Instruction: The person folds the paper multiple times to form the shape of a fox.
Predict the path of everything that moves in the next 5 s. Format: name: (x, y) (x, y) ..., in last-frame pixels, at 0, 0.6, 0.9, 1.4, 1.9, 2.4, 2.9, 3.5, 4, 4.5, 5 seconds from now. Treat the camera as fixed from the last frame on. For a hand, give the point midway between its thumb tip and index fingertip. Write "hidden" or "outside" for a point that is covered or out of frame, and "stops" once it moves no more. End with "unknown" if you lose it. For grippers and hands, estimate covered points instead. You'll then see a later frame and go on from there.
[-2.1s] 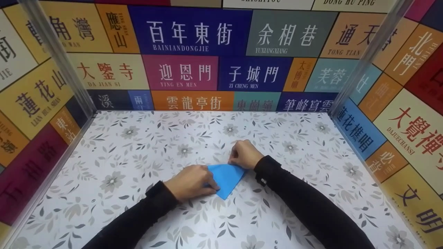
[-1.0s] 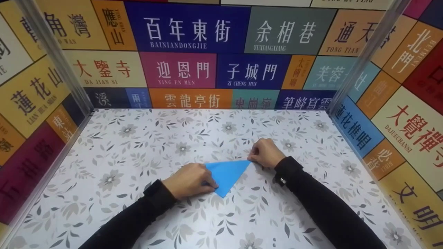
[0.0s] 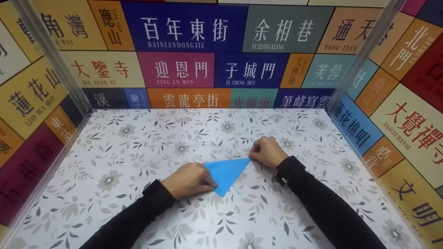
left hand: (220, 185) (220, 185) (219, 185) (219, 185) (219, 185) (217, 176) (218, 160) (223, 156) (223, 156) (222, 157) (218, 158)
right hand: (254, 152) (238, 162) (233, 169) (231, 175) stops

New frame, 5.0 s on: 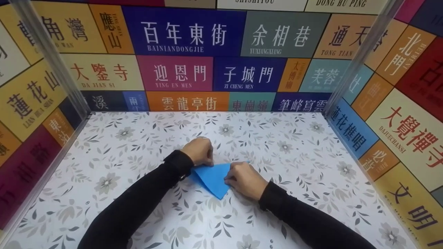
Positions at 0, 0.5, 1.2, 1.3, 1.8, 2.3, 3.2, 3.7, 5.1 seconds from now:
left hand: (216, 160) (211, 161) (206, 161) (205, 161) (198, 163) (187, 163) (183, 163) (185, 163) (213, 163)

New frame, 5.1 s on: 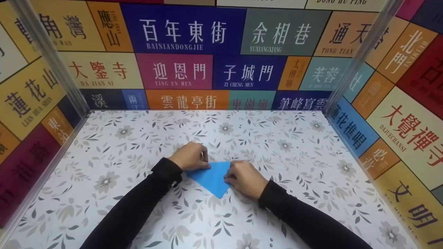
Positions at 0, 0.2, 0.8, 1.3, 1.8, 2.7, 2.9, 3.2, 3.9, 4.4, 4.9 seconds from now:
blue folded paper: (216, 176) (216, 176) (215, 175) (217, 170) (217, 160) (216, 152) (215, 151) (216, 150) (216, 150) (216, 153) (215, 157)
left hand: (213, 162) (213, 161) (213, 159) (213, 155) (213, 148) (213, 142) (214, 142) (215, 141) (216, 142) stops
right hand: (229, 176) (229, 176) (229, 175) (231, 162) (235, 147) (228, 138) (226, 139) (224, 139) (224, 141) stops

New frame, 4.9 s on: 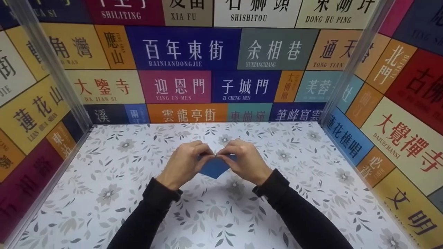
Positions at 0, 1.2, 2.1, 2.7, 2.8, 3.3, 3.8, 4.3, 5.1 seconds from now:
blue folded paper: (215, 167) (205, 157) (201, 155) (195, 154) (197, 156) (203, 159) (206, 162) (207, 162) (209, 165)
left hand: (217, 153) (203, 148) (198, 146) (194, 145) (196, 147) (203, 151) (208, 153) (208, 153) (213, 155)
right hand: (223, 153) (246, 144) (246, 144) (249, 142) (247, 142) (235, 146) (227, 153) stops

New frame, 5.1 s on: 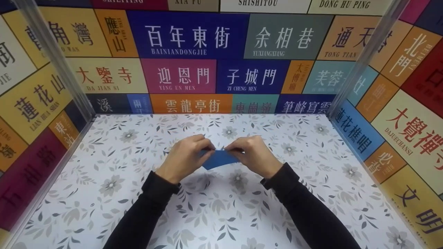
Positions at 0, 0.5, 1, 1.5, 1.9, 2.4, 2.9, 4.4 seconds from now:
blue folded paper: (214, 158) (215, 160) (215, 160) (215, 159) (214, 159) (214, 159) (217, 153) (233, 148)
left hand: (218, 149) (221, 150) (222, 150) (219, 149) (218, 148) (215, 147) (205, 142) (187, 132)
right hand: (231, 148) (230, 149) (230, 150) (232, 149) (231, 149) (232, 148) (239, 145) (257, 140)

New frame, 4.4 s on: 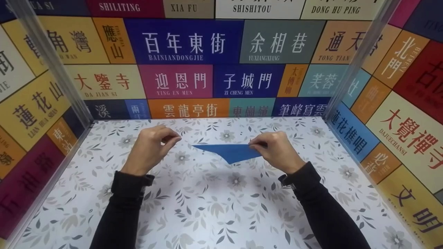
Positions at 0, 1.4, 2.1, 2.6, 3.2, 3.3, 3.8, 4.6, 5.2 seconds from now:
blue folded paper: (230, 151) (220, 156) (215, 159) (215, 161) (214, 161) (215, 162) (217, 170) (219, 180) (220, 184)
left hand: (184, 136) (203, 146) (207, 151) (206, 150) (204, 149) (204, 149) (204, 155) (204, 168) (204, 172)
right hand: (254, 143) (242, 147) (237, 150) (237, 150) (240, 148) (240, 148) (240, 153) (239, 163) (241, 165)

